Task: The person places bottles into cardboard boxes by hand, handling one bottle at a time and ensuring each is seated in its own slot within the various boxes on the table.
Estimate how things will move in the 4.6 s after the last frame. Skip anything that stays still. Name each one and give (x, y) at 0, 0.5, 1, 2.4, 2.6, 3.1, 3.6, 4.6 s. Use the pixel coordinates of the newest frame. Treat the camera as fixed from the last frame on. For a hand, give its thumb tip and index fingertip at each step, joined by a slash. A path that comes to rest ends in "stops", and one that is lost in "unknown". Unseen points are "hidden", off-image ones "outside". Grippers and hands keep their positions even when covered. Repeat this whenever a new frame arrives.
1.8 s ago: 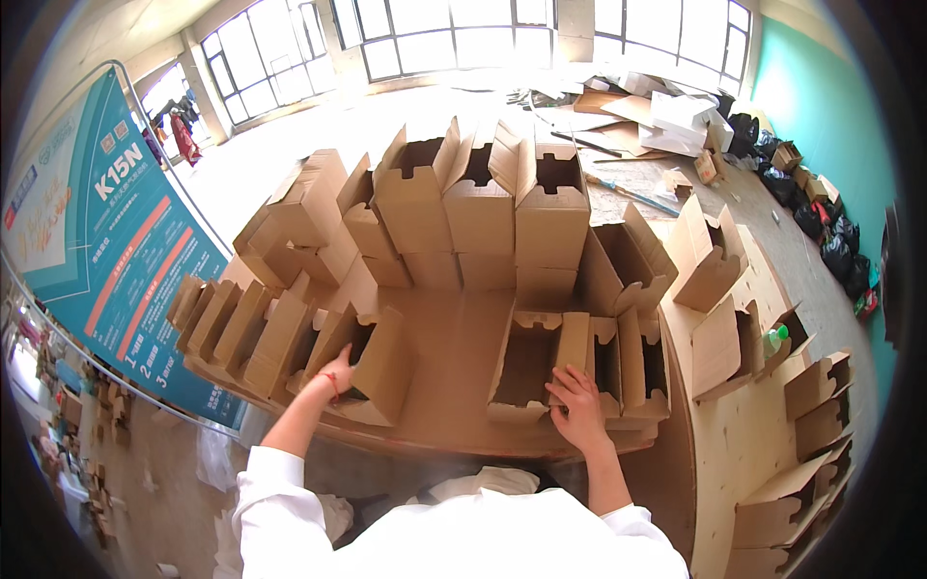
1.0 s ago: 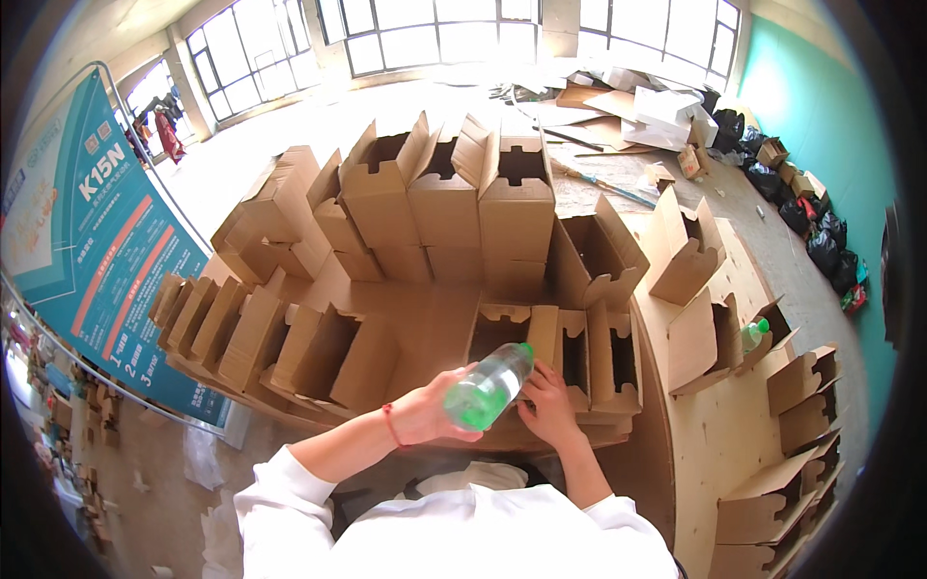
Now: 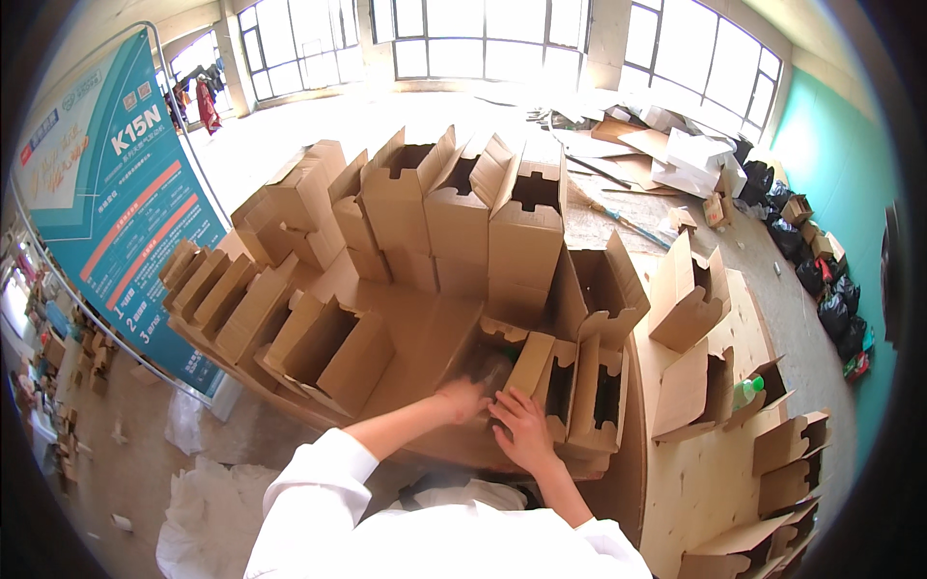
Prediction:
brown cardboard box: (327, 355) (327, 355) (327, 355) (433, 375) (422, 377) stops
brown cardboard box: (261, 318) (261, 318) (261, 318) (261, 318) (261, 318) (268, 335) (269, 331) (298, 341)
left hand: (483, 412)/(485, 385) (472, 411)/(479, 391) (475, 392)/(467, 362) (460, 431)/(450, 405) (448, 458)/(440, 418) (278, 339)/(267, 326) (297, 351)/(280, 324) (302, 375)/(302, 372)
right hand: (498, 429)/(493, 408) (482, 408)/(497, 376) (473, 423)/(481, 402) (462, 391)/(481, 362) (468, 390)/(485, 356) (471, 386)/(486, 355) (476, 389)/(491, 359) (478, 391)/(493, 361)

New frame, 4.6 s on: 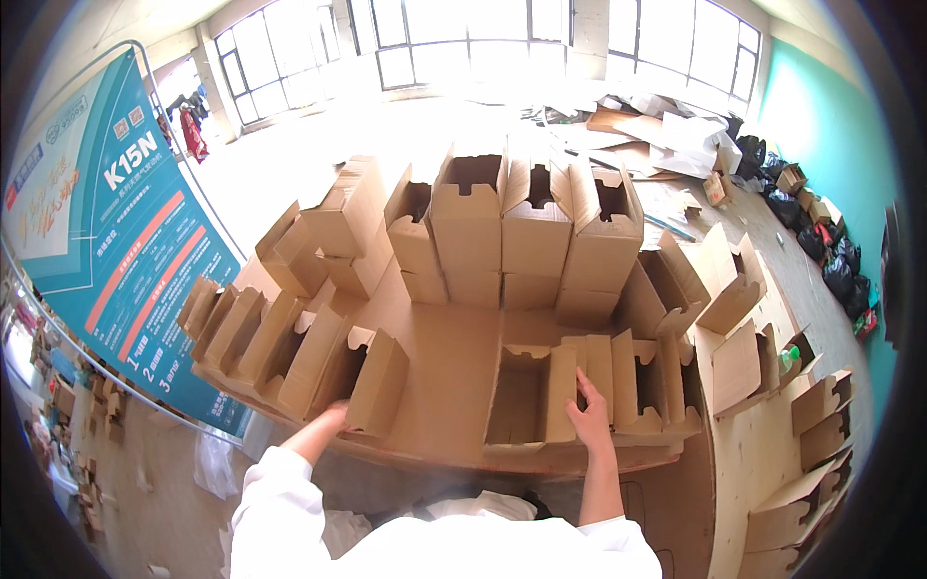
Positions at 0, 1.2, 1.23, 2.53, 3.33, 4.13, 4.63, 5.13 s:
clear bottle with green cap: hidden (373, 371) (376, 373) (525, 384) hidden hidden hidden hidden
brown cardboard box: (529, 398) (529, 398) (529, 398) (533, 391) (537, 392) (520, 385) (529, 383) (535, 380)
brown cardboard box: (352, 376) (379, 387) stops
left hand: (358, 410)/(355, 406) (378, 372)/(365, 354) (375, 368)/(361, 352) (521, 426)/(526, 393) (501, 411)/(496, 360) (499, 398)/(480, 372) (457, 402)/(440, 367) (367, 391)/(359, 380)
right hand: (569, 402)/(578, 370) (568, 401)/(576, 368) (569, 401)/(576, 369) (559, 401)/(574, 368) (523, 384)/(541, 339) (504, 388)/(510, 362) (513, 399)/(515, 372) (511, 397)/(515, 370)

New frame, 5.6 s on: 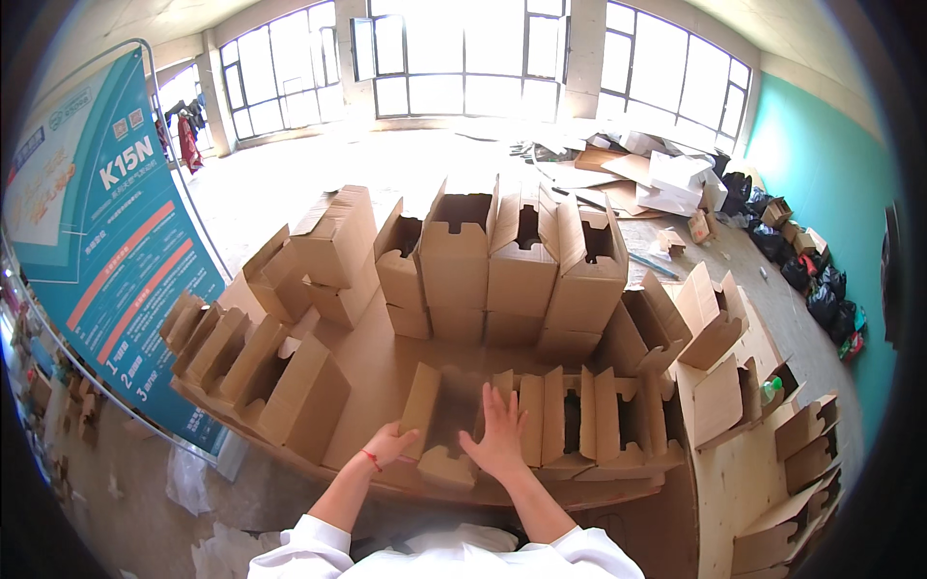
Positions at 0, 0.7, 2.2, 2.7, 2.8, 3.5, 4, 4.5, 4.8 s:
clear bottle with green cap: hidden hidden hidden (293, 432) (291, 430) (274, 409) (262, 394) (388, 424) (448, 417)
left hand: (418, 432)/(417, 423) (438, 468)/(440, 456) (276, 413)/(270, 411) (301, 429)/(271, 434) (308, 426)/(270, 435) (310, 425)/(302, 434) (269, 381)/(262, 384) (332, 416)/(367, 408) (425, 432)/(428, 404)
right hand: (465, 433)/(488, 390) (470, 431)/(466, 399) (470, 403)/(473, 372) (468, 403)/(470, 372) (467, 403)/(470, 373) (468, 403)/(470, 373) (466, 402)/(469, 372) (466, 396)/(469, 372) (477, 374)/(470, 366)

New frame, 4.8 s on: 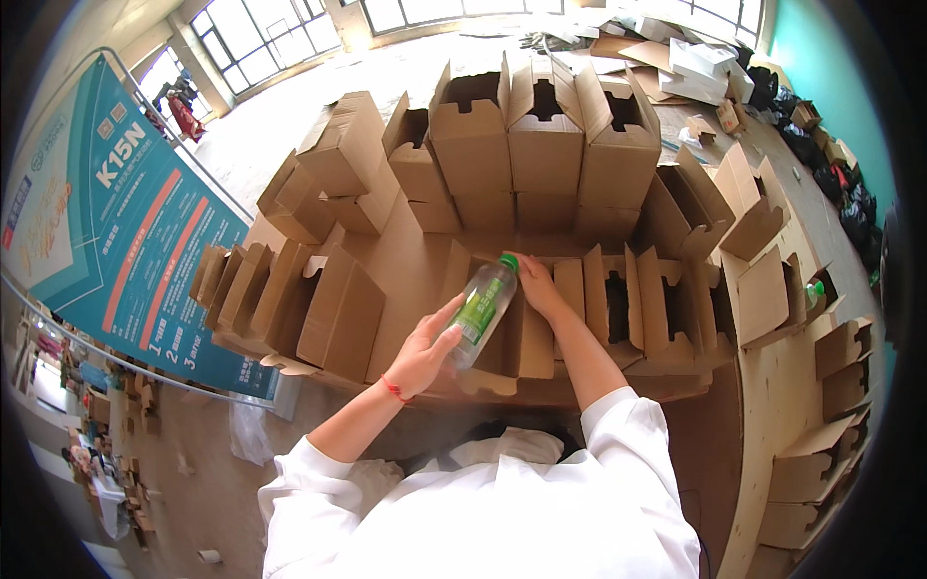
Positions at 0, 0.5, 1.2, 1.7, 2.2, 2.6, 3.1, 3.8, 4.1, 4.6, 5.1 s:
clear bottle with green cap: (481, 310) (498, 331) (497, 331) (497, 331) hidden hidden hidden hidden hidden hidden hidden
brown cardboard box: (322, 310) (322, 310) (322, 310) (322, 310) (322, 310) (322, 310) (322, 310) (316, 320) (406, 318) (427, 313) (459, 309)
brown cardboard box: (246, 291) (246, 291) (246, 291) (246, 291) (246, 291) (246, 291) (246, 291) (246, 291) (246, 291) (246, 291) (271, 305)
left hand: (459, 331)/(460, 300) (494, 358)/(498, 333) (467, 378)/(463, 329) (514, 373)/(499, 331) (485, 345)/(464, 313) (501, 346)/(482, 311) (498, 352)/(476, 311) (327, 340)/(314, 332) (420, 343)/(417, 336) (455, 370)/(455, 342) (264, 317)/(279, 316)
right hand: (512, 264)/(504, 257) (496, 291)/(500, 265) (505, 266)/(522, 236) (523, 291)/(534, 262) (491, 339)/(491, 306) (503, 335)/(508, 303) (553, 342)/(549, 316) (460, 352)/(459, 330) (462, 340)/(471, 298) (470, 327)/(484, 284) (505, 325)/(506, 300)

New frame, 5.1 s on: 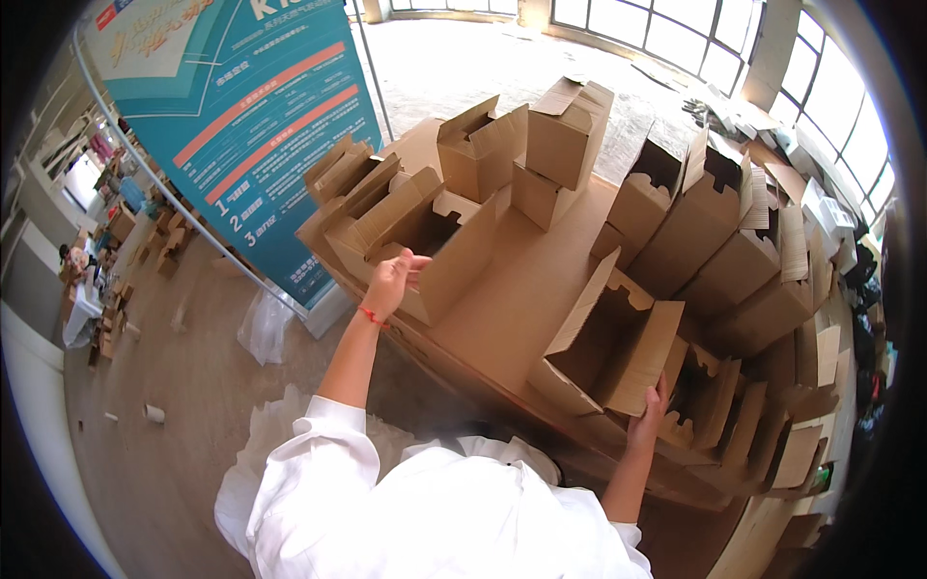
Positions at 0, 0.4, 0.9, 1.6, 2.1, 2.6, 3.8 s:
clear bottle with green cap: hidden hidden (428, 259) hidden hidden (441, 238) (598, 354)
brown cardboard box: (608, 347) (609, 347) (603, 342) (590, 338) stops
left hand: (412, 254)/(422, 259) (449, 276)/(434, 270) (430, 271)/(419, 291) (405, 290)/(387, 285) (400, 278)/(397, 284) (385, 233)/(422, 253) (544, 396)/(582, 353)
right hand: (650, 387)/(651, 362) (652, 391)/(653, 371) (644, 389)/(643, 367) (628, 389)/(622, 374) (621, 386)/(616, 371) (619, 383)/(614, 370) (618, 378)/(616, 366)

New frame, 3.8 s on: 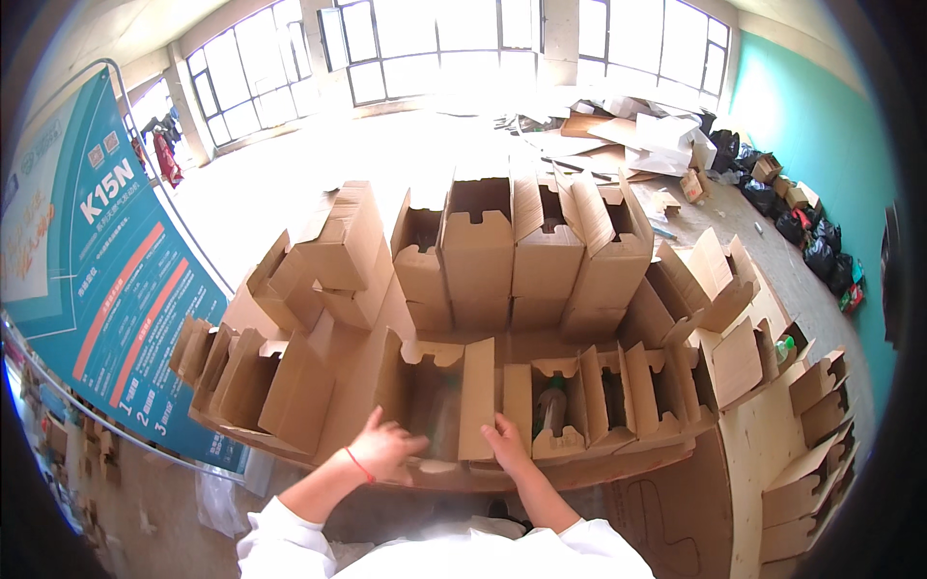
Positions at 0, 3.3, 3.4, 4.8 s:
brown cardboard box: (437, 405) (438, 393) (438, 392) (446, 383)
brown cardboard box: (272, 391) (272, 391) (272, 391) (356, 415)
left hand: (413, 474)/(429, 425) (422, 428)/(410, 397) (420, 428)/(409, 398) (372, 455)/(355, 434)
right hand: (482, 426)/(476, 416) (419, 454)/(423, 419) (413, 454)/(416, 419) (409, 427)/(405, 404)

